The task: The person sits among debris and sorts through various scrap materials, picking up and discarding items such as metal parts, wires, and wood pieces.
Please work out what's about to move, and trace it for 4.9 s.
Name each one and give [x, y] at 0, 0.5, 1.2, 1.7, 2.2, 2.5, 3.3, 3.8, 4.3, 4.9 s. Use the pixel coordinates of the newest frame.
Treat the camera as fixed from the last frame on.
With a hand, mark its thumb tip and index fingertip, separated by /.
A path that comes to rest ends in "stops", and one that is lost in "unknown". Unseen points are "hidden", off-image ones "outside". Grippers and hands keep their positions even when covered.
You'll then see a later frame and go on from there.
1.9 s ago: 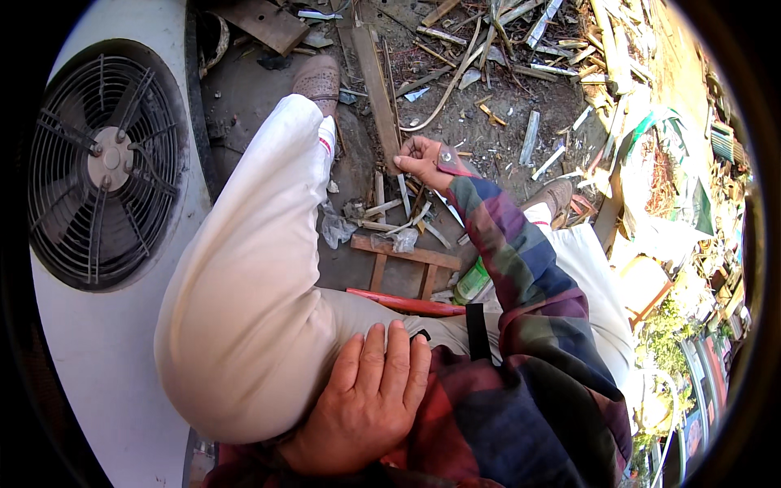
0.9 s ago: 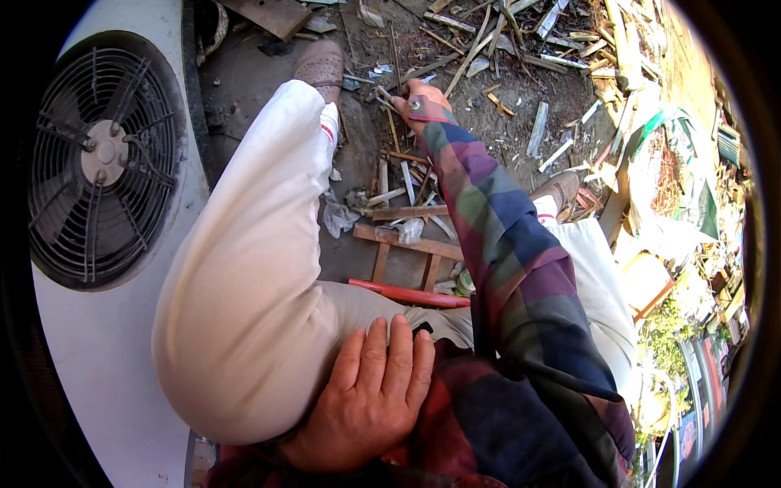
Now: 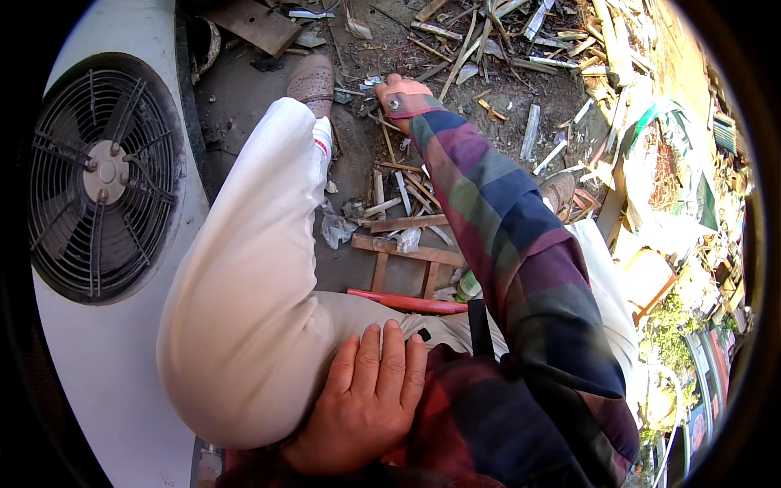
short grey metal bar: [530, 132] [530, 132] [530, 132] [530, 132] [530, 132] [530, 132] [530, 132] [532, 119] [528, 148] [489, 139]
left hand: [402, 377]/[405, 342] [403, 376]/[410, 345] [433, 377]/[453, 339] [442, 362]/[457, 314] [430, 363]/[449, 314] [423, 364]/[443, 316] [409, 355]/[424, 306] [402, 355]/[417, 305] stops
right hand: [387, 98]/[383, 93] [383, 106]/[384, 98] [635, 153]/[636, 150] [540, 133]/[531, 123] [516, 126]/[508, 115] [516, 129]/[510, 119] [496, 136]/[503, 129] [517, 132]/[522, 134] [515, 119]/[515, 117] [490, 160]/[486, 153]

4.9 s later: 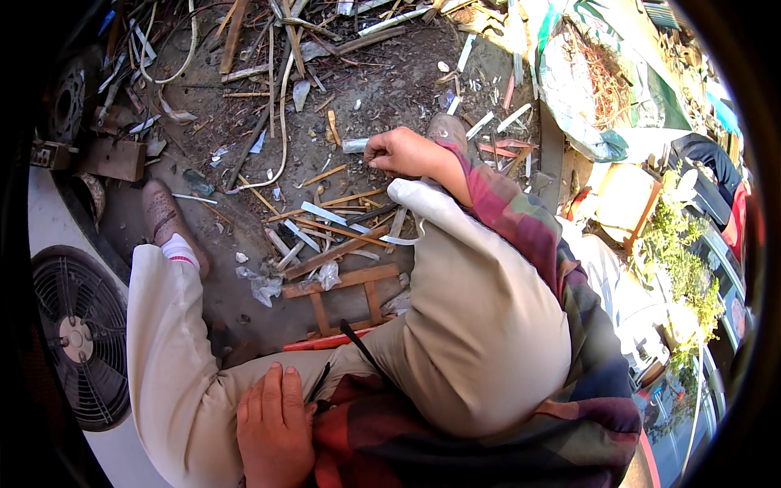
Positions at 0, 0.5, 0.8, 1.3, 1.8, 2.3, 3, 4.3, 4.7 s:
short grey metal bar: [359, 145] [375, 140] stops
left hand: [307, 412]/[291, 374] [310, 412]/[294, 376] [310, 411]/[294, 374] [310, 411]/[296, 373] [322, 406]/[311, 367] [321, 401]/[312, 362] [317, 410]/[303, 371] [322, 413]/[310, 377] [321, 406]/[312, 369]
right hand: [373, 164]/[368, 158] [400, 125]/[399, 117] [381, 119]/[379, 113] [443, 81]/[443, 79] [517, 55]/[512, 52] [451, 73]/[454, 64] [380, 79]/[379, 63] [566, 72]/[564, 65] [469, 42]/[465, 39]

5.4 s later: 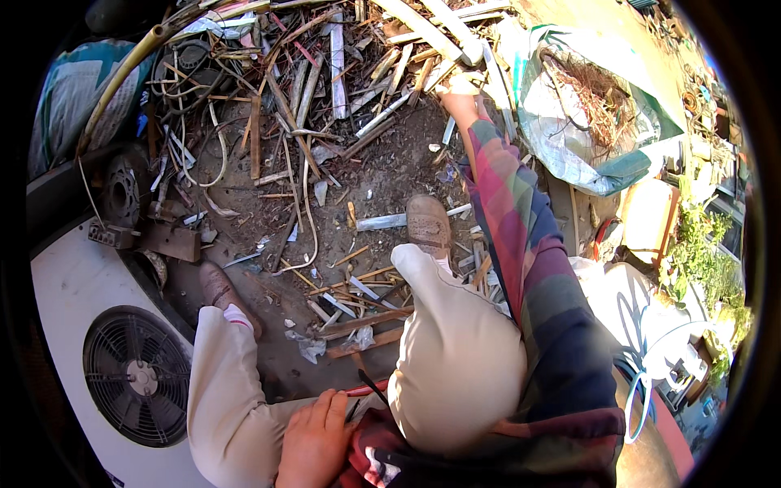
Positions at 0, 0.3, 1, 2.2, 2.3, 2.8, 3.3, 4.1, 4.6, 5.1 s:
thin dark wire piece: hidden hidden hidden [442, 151] [448, 138] [569, 129] hidden hidden hidden hidden
right hand: [435, 88]/[443, 83] [441, 112]/[442, 113] [424, 88]/[431, 88] [440, 135]/[442, 140] [446, 133]/[448, 137] [603, 130]/[600, 128] [555, 118]/[553, 116] [471, 113]/[471, 118] [607, 114]/[600, 113] [567, 125]/[575, 126]

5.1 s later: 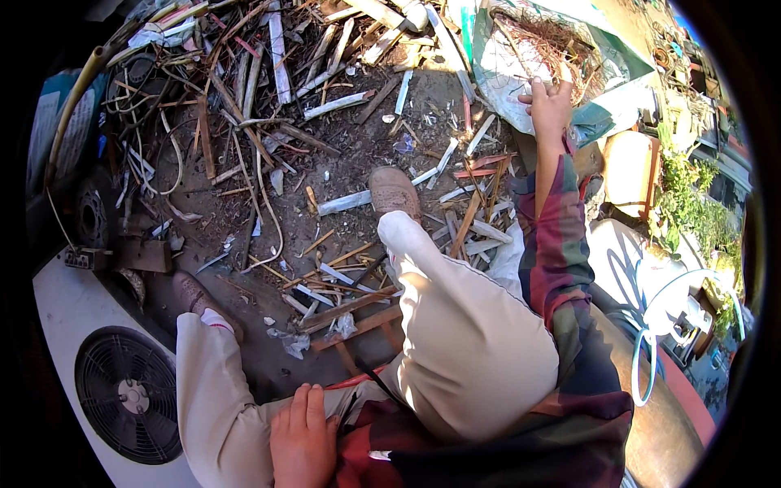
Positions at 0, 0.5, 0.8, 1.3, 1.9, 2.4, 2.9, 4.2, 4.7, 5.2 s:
white plastic strip: [338, 104] [329, 107] [326, 121] [329, 157] [312, 214] [331, 282] stops
dark wooden stick: [310, 139] [310, 139] [310, 139] [320, 139] [301, 220] [351, 276] stops
left hand: [334, 423]/[319, 388] [332, 428]/[313, 394] [325, 433]/[302, 400] [323, 433]/[300, 401] [322, 431]/[300, 399] [322, 434]/[302, 401] [321, 426]/[307, 398] [329, 425]/[303, 393] [323, 432]/[298, 401] [322, 430]/[296, 400]
right hand: [531, 79]/[541, 81] [347, 108]/[342, 96] [334, 134]/[343, 118] [325, 163]/[328, 154] [320, 246]/[317, 231] [324, 146]/[309, 125] [288, 122]/[281, 107] [291, 107]/[294, 102] [266, 141]/[270, 129] [242, 134]/[238, 126]

